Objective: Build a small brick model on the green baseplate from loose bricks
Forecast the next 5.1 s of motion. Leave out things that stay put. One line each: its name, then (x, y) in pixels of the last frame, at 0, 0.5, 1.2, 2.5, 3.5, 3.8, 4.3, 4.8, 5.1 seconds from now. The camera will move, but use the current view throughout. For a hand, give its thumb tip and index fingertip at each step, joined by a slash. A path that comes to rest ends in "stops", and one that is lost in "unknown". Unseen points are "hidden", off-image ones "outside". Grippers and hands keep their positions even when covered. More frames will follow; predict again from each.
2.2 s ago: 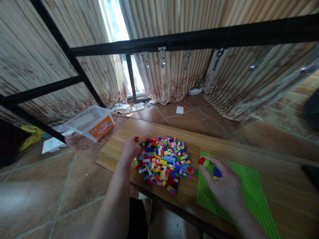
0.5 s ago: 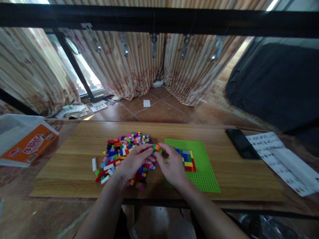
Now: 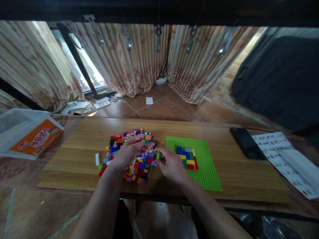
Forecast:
dark green brick: (151, 145) (156, 146) (158, 144) (155, 143) hidden hidden (180, 148) (182, 148) (183, 148)
small orange brick: (160, 144) (160, 145) (171, 143) (165, 155) stops
left hand: (149, 142)/(149, 140) (159, 148)/(160, 145) (159, 143)/(159, 144) (155, 146)/(155, 141) (174, 151)/(177, 144) (176, 151)/(179, 145) (176, 154)/(185, 149) (177, 157)/(182, 152) (178, 158)/(182, 150)
right hand: (158, 160)/(154, 151) (161, 152)/(162, 141) (170, 147)/(166, 141) (161, 154)/(159, 145) (187, 153)/(183, 145) (185, 154)/(182, 145) stops

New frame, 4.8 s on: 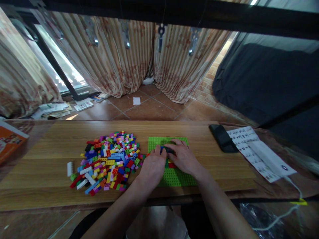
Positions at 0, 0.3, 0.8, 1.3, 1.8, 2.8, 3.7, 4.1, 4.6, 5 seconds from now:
small magenta brick: hidden hidden hidden hidden hidden hidden (142, 151) (137, 178) hidden hidden
left hand: (159, 158)/(165, 153) (160, 159)/(165, 150) (156, 159)/(164, 146) (132, 141)/(135, 134) (125, 138)/(128, 132) (114, 135)/(116, 131) (141, 147)/(145, 145) (132, 140)/(135, 137) (109, 134)/(111, 133) (107, 134)/(107, 133)
right hand: (169, 153)/(164, 147) (169, 153)/(163, 147) (175, 143)/(173, 138) (165, 148)/(165, 144) (145, 160)/(141, 157) (131, 171)/(126, 163) (145, 149)/(145, 149) (140, 161)/(139, 160) (135, 183)/(131, 188) (122, 177)/(116, 169)

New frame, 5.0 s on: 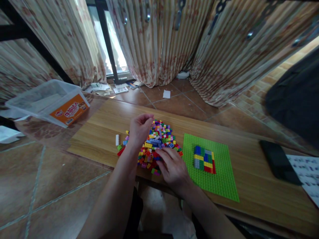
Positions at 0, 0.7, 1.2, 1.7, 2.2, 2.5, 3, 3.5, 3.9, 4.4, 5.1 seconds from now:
small red brick: hidden (173, 149) (221, 145) (217, 145) (208, 147) (207, 148) stops
left hand: (155, 118)/(155, 117) (165, 123)/(163, 120) (200, 147)/(202, 141) (202, 148)/(206, 143) (201, 151)/(206, 144) (202, 151)/(206, 143) (202, 151)/(207, 143) (203, 152)/(209, 151) (203, 154)/(206, 152) (202, 148)/(205, 142) (168, 118)/(168, 117)
right hand: (159, 160)/(155, 152) (170, 149)/(166, 148) (221, 145)/(217, 142) (216, 148)/(212, 144) (210, 148)/(205, 146) (209, 149)/(204, 147) (209, 149)/(203, 148) (208, 149)/(203, 149) (208, 149)/(203, 149) (229, 142)/(219, 147) (186, 151)/(181, 150)

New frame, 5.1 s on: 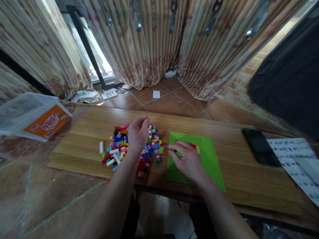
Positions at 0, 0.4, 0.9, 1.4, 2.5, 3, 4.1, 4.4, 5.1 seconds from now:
small orange brick: (167, 152) (167, 154) (189, 138) (202, 144) (197, 146) stops
small lime green brick: (161, 150) (161, 150) (161, 150) (161, 150) (161, 150) (161, 150) (161, 150) (160, 150) (182, 144)
left hand: (149, 119)/(150, 118) (147, 121)/(147, 118) (155, 125)/(157, 123) (178, 139)/(183, 139) (183, 144)/(187, 143) (182, 145)/(187, 143) (148, 121)/(148, 118) (147, 121)/(147, 119) (157, 127)/(159, 124)
right hand: (169, 150)/(165, 149) (165, 156)/(164, 154) (193, 138)/(187, 137) (203, 144)/(199, 145) (197, 144)/(193, 145) (198, 144)/(193, 146) (172, 149)/(167, 148) (163, 151)/(157, 149) (186, 146)/(183, 144)

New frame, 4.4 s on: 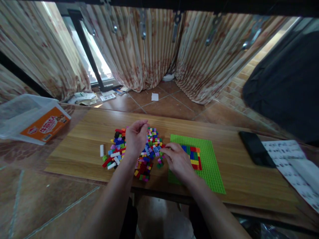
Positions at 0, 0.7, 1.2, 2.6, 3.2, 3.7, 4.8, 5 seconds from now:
small lime green brick: (161, 153) (183, 146) (197, 152) (197, 148) (196, 148) hidden hidden hidden
left hand: (148, 124)/(148, 122) (159, 130)/(160, 127) (182, 145)/(185, 140) (194, 150)/(195, 145) (193, 150)/(195, 149) (186, 136)/(187, 134) (153, 125)/(155, 123) (154, 126)/(156, 123)
right hand: (164, 154)/(158, 152) (187, 148)/(184, 146) (200, 154)/(197, 153) (199, 150)/(197, 149) (198, 150)/(196, 150) (208, 141)/(205, 148) (158, 156)/(155, 153) (157, 156)/(155, 153)

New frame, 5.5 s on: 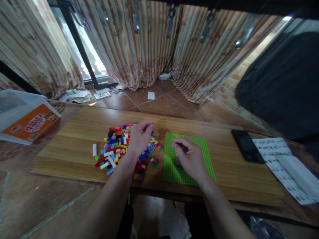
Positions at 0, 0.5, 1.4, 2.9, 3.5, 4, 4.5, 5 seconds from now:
small light purple brick: (174, 145) (187, 147) (188, 150) stops
left hand: (153, 126)/(155, 124) (160, 130)/(164, 129) (168, 136)/(172, 136) (169, 137)/(173, 138) (169, 137)/(173, 138) (169, 138)/(173, 138) (169, 138)/(173, 138) (174, 143)/(177, 141)
right hand: (176, 145)/(171, 142) (188, 148)/(186, 148) (188, 154)/(186, 149) (187, 151)/(186, 150) (188, 150)/(186, 150) (188, 150)/(185, 152) (189, 148)/(187, 149) (199, 142)/(197, 140)

